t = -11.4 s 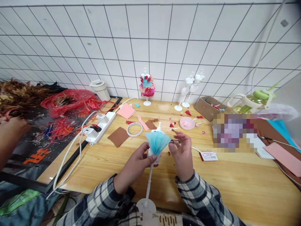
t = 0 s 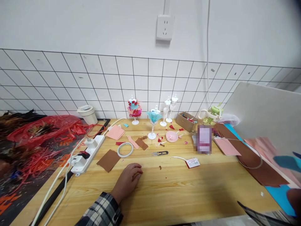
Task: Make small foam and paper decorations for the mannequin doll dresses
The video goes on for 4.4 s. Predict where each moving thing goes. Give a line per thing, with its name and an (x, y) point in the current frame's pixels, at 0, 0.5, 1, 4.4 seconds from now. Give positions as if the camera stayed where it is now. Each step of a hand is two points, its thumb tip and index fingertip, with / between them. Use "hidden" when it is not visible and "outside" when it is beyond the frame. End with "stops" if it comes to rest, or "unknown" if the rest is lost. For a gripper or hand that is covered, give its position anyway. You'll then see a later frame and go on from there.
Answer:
long turquoise paper strip: hidden hidden (180, 162) (135, 156)
darker blue paper strip: hidden hidden (154, 149) (226, 138)
left hand: (138, 174)/(142, 174) (155, 204)/(144, 163) (115, 163)/(119, 158) unknown

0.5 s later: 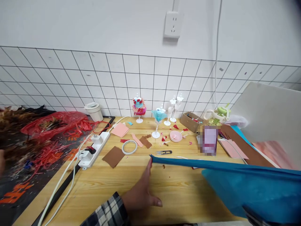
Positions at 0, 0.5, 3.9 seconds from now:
long turquoise paper strip: hidden (185, 162) (139, 153)
darker blue paper strip: hidden (160, 147) (236, 139)
left hand: (159, 201)/(149, 160) (120, 159)/(124, 154) unknown

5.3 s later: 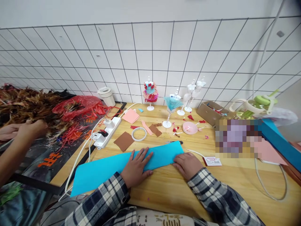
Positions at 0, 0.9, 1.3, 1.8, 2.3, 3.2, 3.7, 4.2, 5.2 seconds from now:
long turquoise paper strip: (126, 166) (127, 175) (132, 170) (131, 168) (134, 167) (125, 155) (124, 150) (127, 151) (126, 153)
small black thread snips: (176, 142) (176, 142) (176, 142) (174, 142) (177, 141) (184, 140) (167, 149) stops
left hand: (153, 173)/(153, 154) (148, 161)/(148, 149) (151, 153)/(149, 150) (151, 156)/(148, 154) (154, 155)/(153, 153) (157, 139)/(156, 137) (159, 141)/(157, 141) (162, 143)/(163, 149) (162, 145)/(162, 148)
right hand: (174, 164)/(174, 164) (156, 171)/(154, 152) (171, 147)/(169, 138) (178, 144)/(176, 143) unknown

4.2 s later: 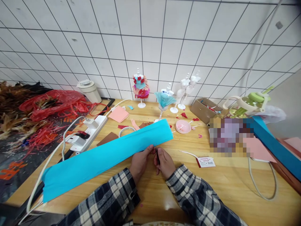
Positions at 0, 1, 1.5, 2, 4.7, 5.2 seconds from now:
long turquoise paper strip: (109, 157) (107, 160) (108, 161) (108, 161) (105, 164) (103, 165)

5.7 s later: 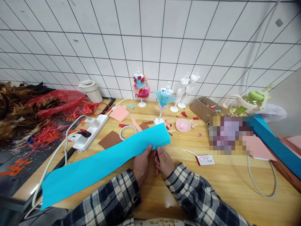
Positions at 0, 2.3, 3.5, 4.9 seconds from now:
long turquoise paper strip: (107, 161) (112, 162) (111, 162) (115, 161)
left hand: (151, 145)/(151, 148) (153, 148)/(151, 144) (153, 149)/(152, 144) (156, 151)/(153, 145)
right hand: (158, 147)/(155, 154) (160, 146)/(158, 152) (160, 146)/(156, 150) (162, 144)/(162, 154)

